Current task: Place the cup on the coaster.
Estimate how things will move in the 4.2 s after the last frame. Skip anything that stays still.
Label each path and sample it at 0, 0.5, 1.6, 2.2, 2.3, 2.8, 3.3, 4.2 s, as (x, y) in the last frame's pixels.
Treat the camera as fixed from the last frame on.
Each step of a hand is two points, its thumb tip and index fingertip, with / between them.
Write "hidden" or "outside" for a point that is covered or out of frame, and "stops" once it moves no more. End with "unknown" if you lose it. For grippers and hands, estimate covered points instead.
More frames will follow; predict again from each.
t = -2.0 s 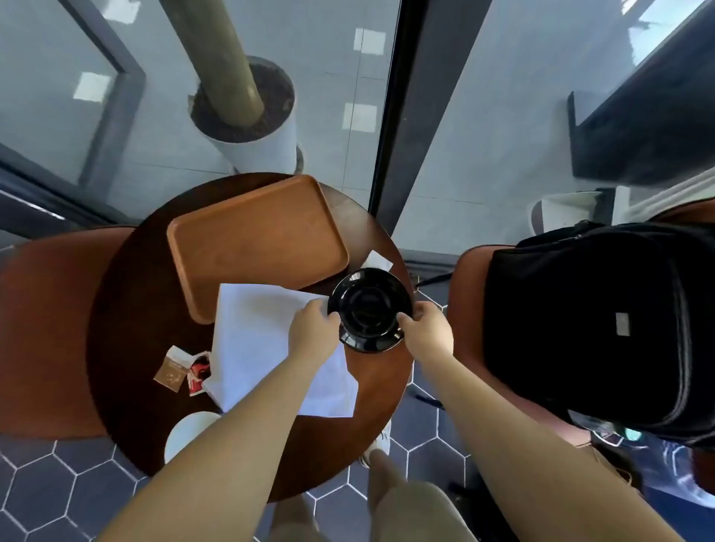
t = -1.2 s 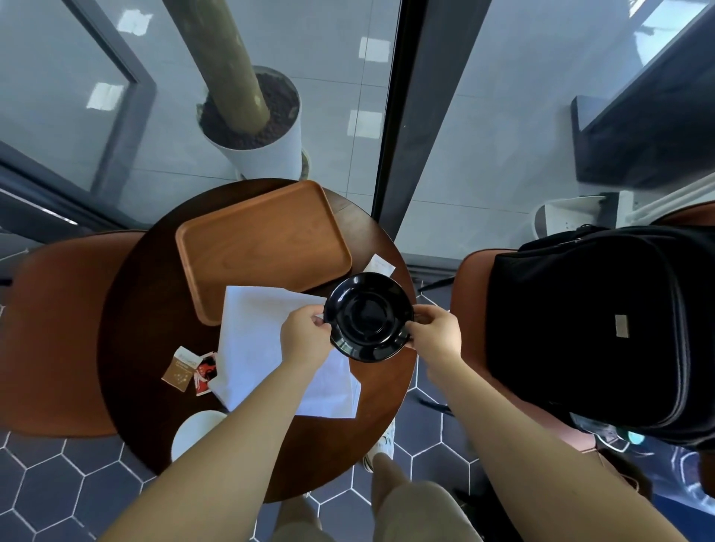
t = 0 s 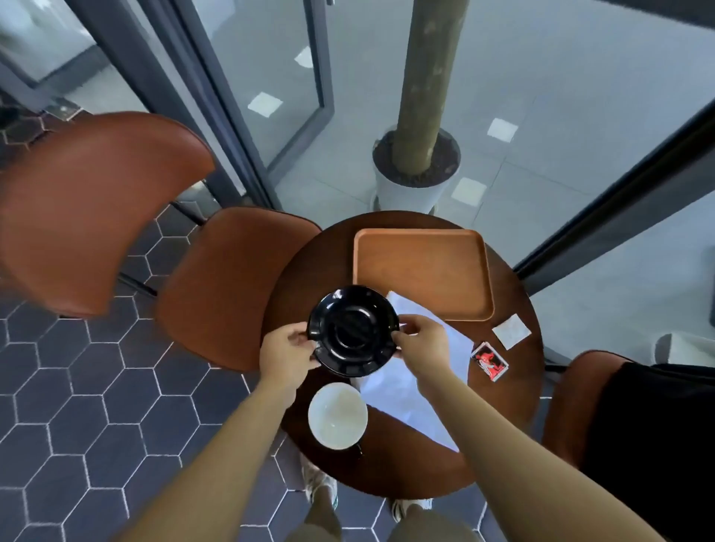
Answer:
black saucer: (353, 331) (298, 302) (305, 286) (305, 282) (306, 281) (307, 282) (305, 279) (296, 295)
left hand: (313, 345)/(321, 328) (271, 324)/(273, 305) (277, 303)/(276, 289) (277, 300)/(285, 285) (278, 298)/(283, 285) (278, 297)/(280, 285) (284, 303)/(277, 280) (297, 375)/(289, 349)
right hand: (396, 342)/(389, 327) (342, 304)/(338, 292) (347, 293)/(342, 287) (351, 291)/(344, 288) (351, 289)/(345, 283) (351, 290)/(347, 279) (348, 292)/(345, 285) (363, 387)/(365, 394)

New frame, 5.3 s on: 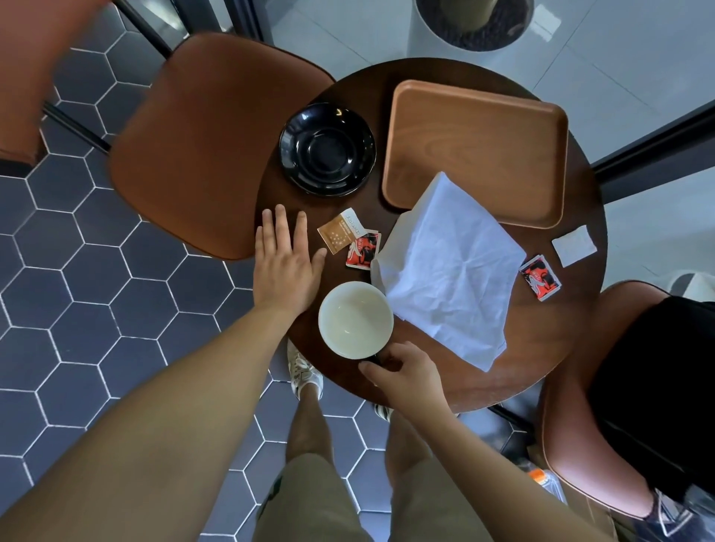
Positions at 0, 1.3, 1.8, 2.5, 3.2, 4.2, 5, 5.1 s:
black cup with white interior: (355, 321) (357, 180) (339, 130) (327, 134) stops
left hand: (320, 249)/(296, 213) (319, 247)/(295, 214) (319, 248)/(295, 214) (320, 248)/(295, 217) (324, 173)/(315, 175) (309, 173)/(301, 167) (315, 177)/(304, 169) (314, 180)/(302, 167)
right hand: (359, 363)/(373, 368) (365, 229)/(368, 243) (341, 167)/(342, 182) (322, 204)/(325, 206) (332, 249)/(337, 242) stops

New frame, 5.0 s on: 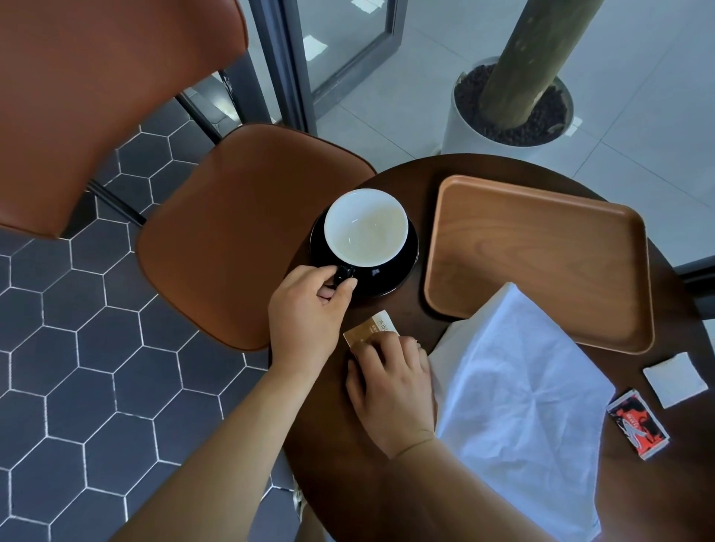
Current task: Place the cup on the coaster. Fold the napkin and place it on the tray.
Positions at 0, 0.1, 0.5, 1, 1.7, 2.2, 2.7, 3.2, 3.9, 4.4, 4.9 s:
white cloth napkin: (523, 402) (523, 402) (523, 402) (523, 402) (552, 421) (676, 432) (640, 441) (679, 420) (609, 363) (577, 359) (582, 359)
left hand: (348, 276)/(336, 266) (346, 280)/(334, 263) (331, 349)/(340, 327) (430, 365)/(431, 345) (468, 380)/(471, 375) (518, 404)/(518, 395) (491, 356)/(468, 327) (489, 333)/(447, 319) (483, 256)/(440, 234) (443, 389)/(410, 355) (412, 396)/(388, 379)
right hand: (358, 359)/(366, 355) (359, 358)/(366, 354) (366, 360)/(361, 352) (587, 418)/(594, 405) (580, 427)/(599, 417) outside outside outside outside (675, 431)/(703, 473) outside

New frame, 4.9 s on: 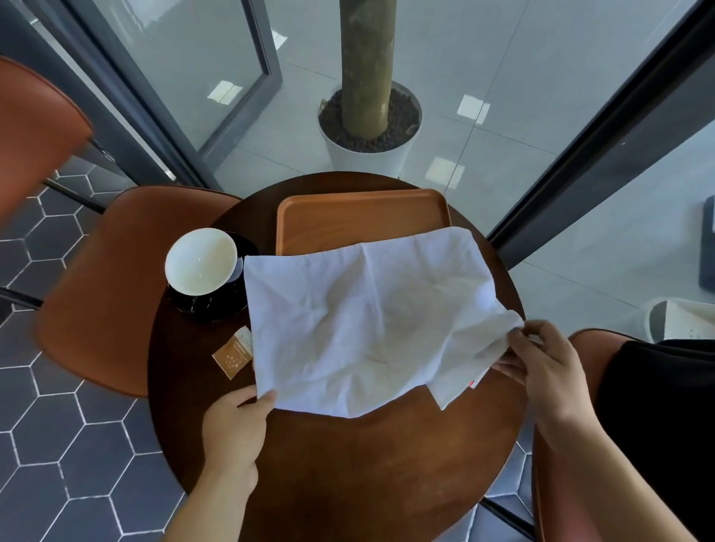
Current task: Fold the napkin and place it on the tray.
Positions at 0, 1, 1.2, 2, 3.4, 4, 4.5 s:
white cloth napkin: (374, 322) (373, 327) (376, 334) (395, 390) (397, 400) (398, 400) (412, 416)
left hand: (273, 391)/(258, 383) (251, 366)/(239, 342) (273, 388)/(267, 360) (288, 466)/(266, 443) outside/(294, 509) (279, 521)/(287, 517) (262, 516)/(271, 526)
right hand: (514, 329)/(506, 333) (489, 338)/(494, 329) (533, 336)/(552, 308) (557, 416)/(556, 409) (565, 424)/(558, 438) (565, 427)/(555, 418) (589, 416)/(584, 421)

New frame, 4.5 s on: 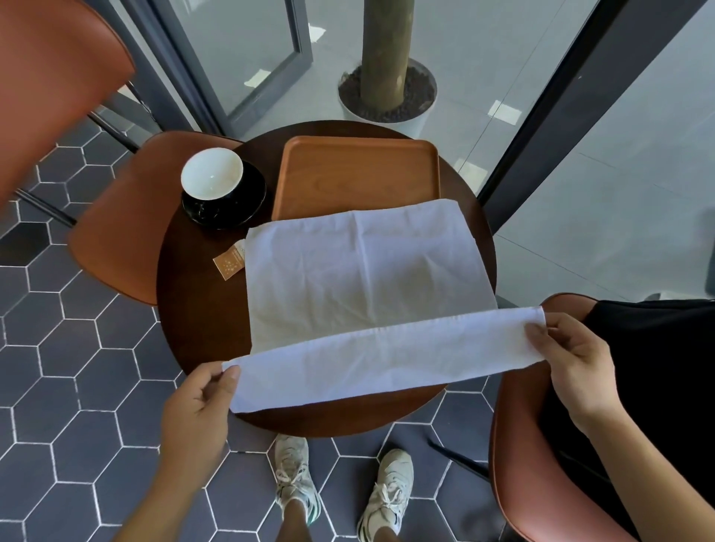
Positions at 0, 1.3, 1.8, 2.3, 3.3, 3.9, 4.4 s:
white cloth napkin: (372, 307) (361, 282) (357, 271) (361, 271) (361, 276) (348, 277) (363, 259)
left hand: (235, 369)/(241, 370) (228, 254)/(237, 257) (236, 229)/(244, 238) (241, 258)/(240, 248) (276, 333)/(245, 336) (242, 327)/(238, 329) (300, 287)/(297, 272)
right hand: (529, 326)/(523, 325) (491, 236)/(486, 249) (470, 215)/(466, 225) (467, 218)/(476, 209) (411, 306)/(425, 265) (421, 297)/(433, 276) (308, 205)/(308, 232)

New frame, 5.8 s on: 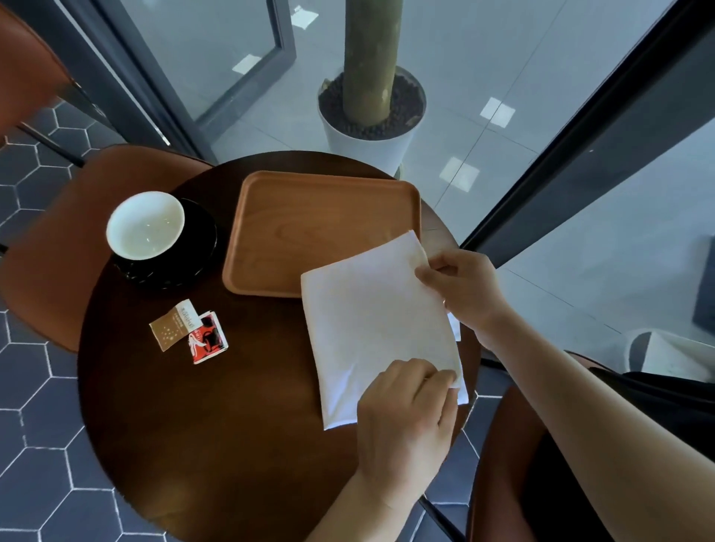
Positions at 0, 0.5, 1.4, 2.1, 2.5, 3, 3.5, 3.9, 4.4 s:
white cloth napkin: (378, 327) (391, 333) (389, 338) (385, 338) (386, 338) (386, 340) (378, 345) (372, 346) (318, 369)
left hand: (441, 377)/(447, 377) (465, 379)/(466, 387) (368, 349)/(338, 305) (348, 390)/(323, 353) (337, 390)/(322, 370) (336, 387)/(339, 368) (315, 387)/(302, 357) (297, 418)/(312, 381) (238, 433)/(248, 414)
right hand: (419, 268)/(417, 273) (440, 281)/(440, 286) (438, 326)/(438, 304) (432, 362)/(439, 343) (444, 378)/(462, 351) (471, 381)/(468, 390) (451, 401)/(457, 385) (458, 415)/(443, 379) (394, 408)/(389, 397)

